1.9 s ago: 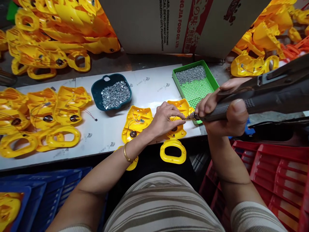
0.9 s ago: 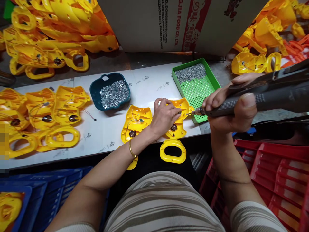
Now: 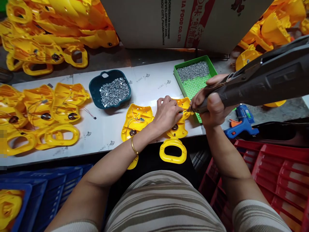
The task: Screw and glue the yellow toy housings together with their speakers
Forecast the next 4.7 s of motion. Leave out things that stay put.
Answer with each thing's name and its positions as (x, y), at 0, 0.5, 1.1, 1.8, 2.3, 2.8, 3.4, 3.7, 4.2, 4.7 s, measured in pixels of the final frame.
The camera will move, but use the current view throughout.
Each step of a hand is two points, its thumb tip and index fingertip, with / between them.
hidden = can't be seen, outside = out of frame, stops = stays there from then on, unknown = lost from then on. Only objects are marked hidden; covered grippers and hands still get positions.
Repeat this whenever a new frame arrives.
grey electric screwdriver: (253, 82) (251, 85) (249, 87) (227, 106) (237, 140) (255, 156) hidden (219, 210) (221, 202) (257, 159)
yellow toy housing with speaker: (175, 129) (174, 129) (169, 137) (154, 149) (154, 149) (154, 149) (154, 149) (154, 149) (154, 149) (168, 133)
yellow toy housing with speaker: (134, 130) (134, 130) (134, 130) (143, 130) (140, 130) stops
left hand: (181, 113)/(182, 115) (181, 114)/(180, 115) (177, 113)/(177, 114) (154, 142)/(152, 119) (119, 101)/(118, 99) (129, 112)/(131, 111) (160, 157)/(161, 152) (162, 158)/(162, 153) (163, 157)/(165, 153) (173, 162)/(175, 141)

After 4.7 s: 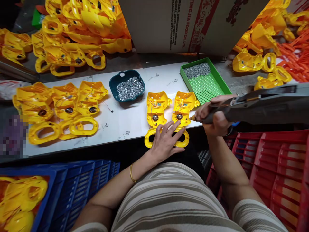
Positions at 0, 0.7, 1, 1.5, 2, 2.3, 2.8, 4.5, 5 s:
grey electric screwdriver: (256, 108) (236, 98) (231, 96) (269, 109) (251, 112) (260, 113) (282, 114) (229, 98) (215, 94)
left hand: (183, 149)/(184, 129) (184, 149)/(185, 132) (186, 147)/(186, 132) (140, 96)/(141, 94) (128, 84)/(132, 91) (126, 82)/(129, 86) (163, 121)/(162, 120) (188, 154)/(188, 136) (183, 147)/(185, 141)
right hand: (217, 112)/(217, 103) (201, 105)/(201, 101) (196, 107)/(198, 103) (234, 118)/(231, 103) (225, 119)/(220, 108) (230, 122)/(224, 108) (249, 123)/(239, 108) (193, 109)/(194, 100) (185, 107)/(184, 101)

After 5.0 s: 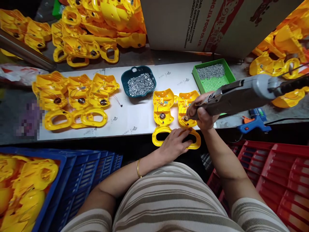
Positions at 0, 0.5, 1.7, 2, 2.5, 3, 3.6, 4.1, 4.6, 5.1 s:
grey electric screwdriver: (234, 98) hidden (267, 114) (261, 106) (247, 90) (228, 96) (217, 97) (205, 90) (203, 90) (202, 86)
yellow toy housing with speaker: (187, 119) (188, 118) (178, 125) stops
left hand: (188, 148)/(192, 142) (195, 153)/(195, 144) (144, 85)/(143, 85) (140, 83)/(142, 82) (164, 116)/(164, 112) (169, 126)/(170, 115) (170, 126)/(171, 112) (168, 128)/(160, 112) (168, 128)/(160, 111) (171, 131)/(161, 112)

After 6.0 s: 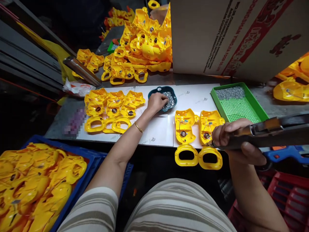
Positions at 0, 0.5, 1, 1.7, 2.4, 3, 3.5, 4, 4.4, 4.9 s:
grey electric screwdriver: (268, 134) (253, 138) (240, 137) (234, 136) (219, 122) (281, 130) outside outside outside outside
blue hot glue gun: (287, 154) (287, 154) (287, 154) (287, 154) (287, 154) (287, 154) (287, 154) (287, 154) (293, 150) (306, 180)
yellow toy housing with speaker: (208, 137) (208, 137) (208, 137) (208, 137) (208, 137) (208, 137) (208, 137) (214, 138) (197, 142) (188, 146)
yellow toy housing with speaker: (185, 135) (185, 135) (185, 135) (185, 135) (184, 135) (183, 135) (185, 133) (181, 128) (175, 124) (174, 122)
left hand: (167, 100)/(168, 100) (186, 140)/(185, 140) (188, 145)/(186, 141) (186, 145)/(187, 144) (188, 148)/(178, 124) (185, 144)/(180, 126) (185, 141)/(181, 123) (189, 161)/(194, 157) (166, 147)/(175, 150) (163, 145)/(173, 140)
right hand: (244, 146)/(230, 132) (238, 143)/(226, 131) (222, 139)/(215, 128) (221, 143)/(212, 133) (196, 130)/(191, 121) unknown

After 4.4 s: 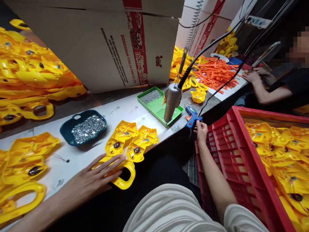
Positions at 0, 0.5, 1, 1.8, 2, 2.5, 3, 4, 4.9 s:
blue hot glue gun: (193, 118) (202, 131) (179, 147) (173, 147) (173, 147) (173, 146) (173, 146) (157, 125) (151, 125)
yellow toy housing with speaker: (136, 151) (128, 161) (125, 163) (124, 164) (124, 163) (124, 163) (125, 163) (128, 158) (128, 158)
yellow toy housing with speaker: (116, 146) (114, 145) (114, 143) (114, 143) (114, 143) (114, 143) (114, 143) (110, 144) (110, 145)
left hand: (112, 178)/(125, 172) (105, 178)/(114, 165) (157, 158)/(144, 136) (156, 157)/(143, 136) (156, 156)/(143, 136) (156, 156)/(144, 136) (156, 157)/(144, 135) (139, 136)/(125, 120) (140, 134)/(128, 121)
right hand: (197, 121)/(198, 124) (193, 138)/(194, 131) (174, 162)/(171, 155) (171, 157)/(170, 161) (172, 157)/(172, 163) (172, 156)/(173, 162) (172, 157)/(176, 163) (156, 135)/(157, 141) (151, 133)/(154, 137)

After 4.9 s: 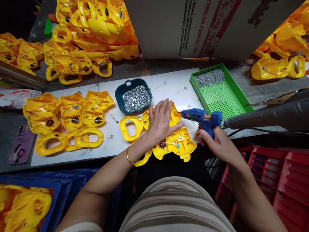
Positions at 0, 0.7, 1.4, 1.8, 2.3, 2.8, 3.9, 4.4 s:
blue hot glue gun: (203, 119) (204, 119) (205, 121) (264, 164) outside (290, 131) (268, 139) (268, 139)
yellow toy housing with speaker: (167, 145) (167, 145) (167, 145) (167, 145) (167, 145) (167, 145) (158, 159) (166, 172)
left hand: (182, 123)/(174, 102) (183, 125)/(174, 102) (182, 124)/(173, 102) (181, 121)/(171, 101) (182, 120)/(172, 100) (182, 122)/(170, 100) (163, 170)/(162, 153) (162, 175)/(160, 152)
right hand: (199, 130)/(198, 133) (200, 131)/(203, 136) (200, 133)/(205, 139) (240, 167)/(228, 154) (273, 150)/(265, 142) (274, 130)/(263, 133) (175, 152)/(177, 156) (191, 157)/(184, 150)

